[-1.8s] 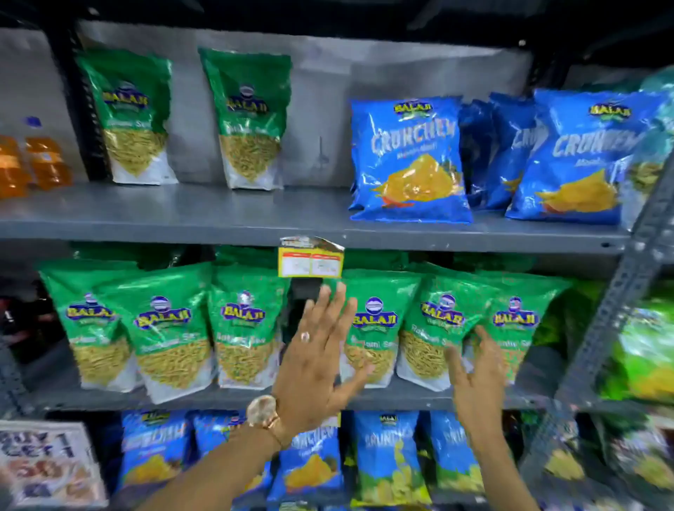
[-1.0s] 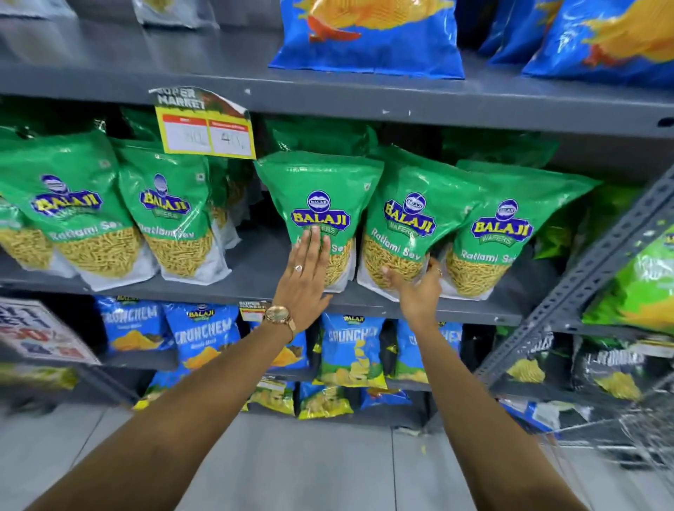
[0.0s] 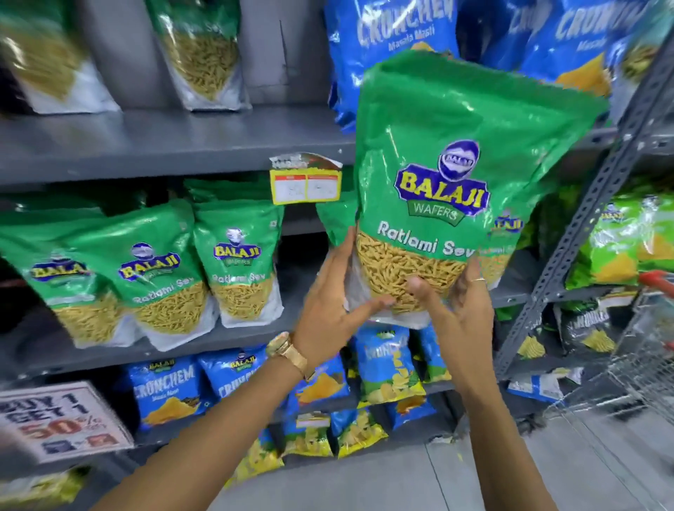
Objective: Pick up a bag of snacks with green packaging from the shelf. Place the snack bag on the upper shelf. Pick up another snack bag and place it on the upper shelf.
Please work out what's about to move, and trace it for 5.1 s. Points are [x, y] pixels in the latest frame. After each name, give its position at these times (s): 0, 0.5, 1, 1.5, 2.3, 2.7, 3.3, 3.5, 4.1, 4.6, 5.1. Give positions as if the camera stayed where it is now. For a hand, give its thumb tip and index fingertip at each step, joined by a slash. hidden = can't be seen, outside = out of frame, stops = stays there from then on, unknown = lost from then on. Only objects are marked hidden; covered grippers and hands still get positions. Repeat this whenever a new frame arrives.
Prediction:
green Balaji Ratlami Sev bag: [442, 190] outside [183, 8] [194, 13] [208, 18] stops
green Balaji Ratlami Sev bag: [156, 279] [156, 279] [156, 279] [156, 279] [156, 279] [161, 278] [117, 281] [16, 173] outside outside outside
left hand: [395, 296]/[354, 223] [194, 89]/[123, 20] [180, 92]/[139, 47] [190, 103]/[152, 87] [156, 289]/[100, 295] [178, 320]/[144, 316] [106, 355]/[93, 332] [20, 294]/[6, 260] outside outside/[2, 93] outside
right hand: [416, 281]/[437, 264] [197, 52]/[223, 37] [178, 62]/[214, 69] [207, 85]/[253, 76] [194, 267]/[191, 256] [205, 312]/[212, 307] [119, 342]/[149, 307] [39, 277]/[69, 221] outside/[29, 64] [10, 81]/[55, 72] [1, 88]/[45, 67]

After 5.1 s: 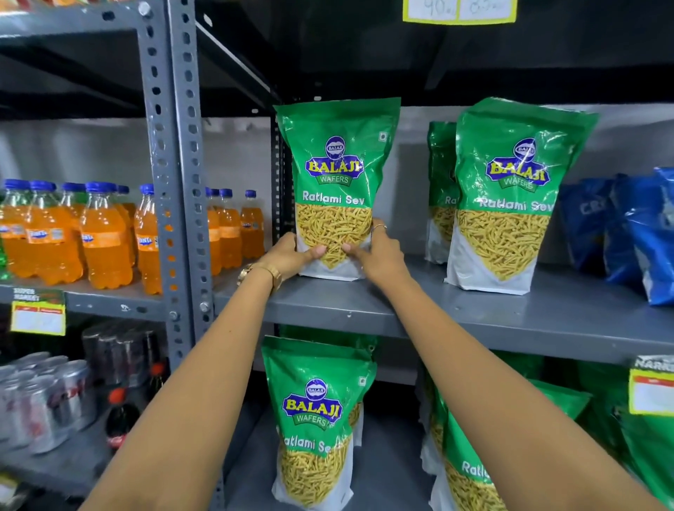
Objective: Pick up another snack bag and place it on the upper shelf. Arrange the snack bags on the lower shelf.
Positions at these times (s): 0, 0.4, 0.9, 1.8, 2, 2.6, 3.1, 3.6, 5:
green Balaji Ratlami Sev bag: [335, 190] [336, 253] [336, 253] [336, 253] [336, 253] [336, 253] [336, 253] [336, 253] hidden
green Balaji Ratlami Sev bag: [474, 458] [474, 458] [474, 458] [474, 458] [474, 458] [494, 446] [484, 454] [497, 451] [497, 451]
green Balaji Ratlami Sev bag: [648, 453] [648, 453] [648, 453] [648, 453] [648, 453] [648, 453] [648, 453] [648, 453] [669, 483]
left hand: [329, 249]/[323, 241] [320, 255]/[285, 225] [265, 416]/[258, 401] [282, 403]/[310, 409] [269, 428]/[268, 414] [421, 423]/[423, 413] [426, 434]/[453, 433] outside/[439, 484] [605, 467]/[649, 470]
right hand: [342, 244]/[366, 228] [374, 266]/[381, 247] [385, 410]/[385, 406] [362, 404]/[349, 405] [397, 429]/[382, 420] [551, 445]/[525, 435] [519, 463]/[501, 456] outside/[585, 507] outside/[668, 471]

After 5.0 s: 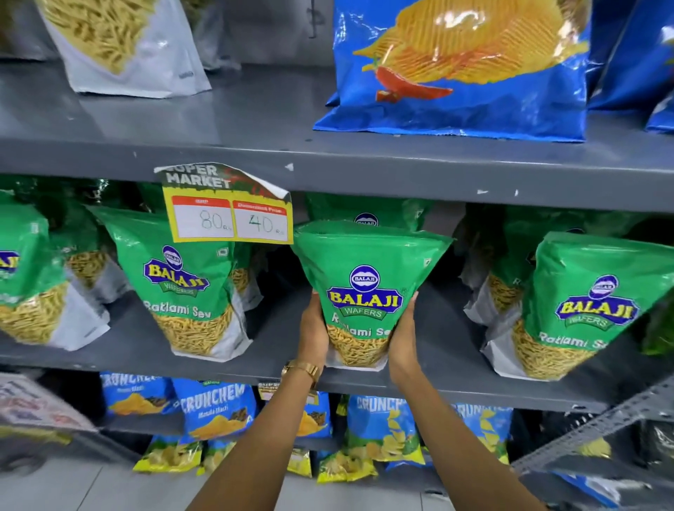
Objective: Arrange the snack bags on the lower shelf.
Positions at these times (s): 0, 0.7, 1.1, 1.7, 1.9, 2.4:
green Balaji Ratlami Sev bag: [584, 308] [584, 308] [584, 308] [514, 310] [510, 311] [515, 305]
left hand: [320, 289]/[347, 288] [328, 338]/[294, 305] [517, 362]/[486, 310] [495, 297]/[505, 288] [487, 302]/[522, 300] [493, 299]/[522, 299]
right hand: [404, 291]/[376, 287] [445, 319]/[430, 299] [562, 348]/[556, 332] [614, 313]/[566, 300] [600, 311]/[557, 306] [613, 315]/[571, 306]

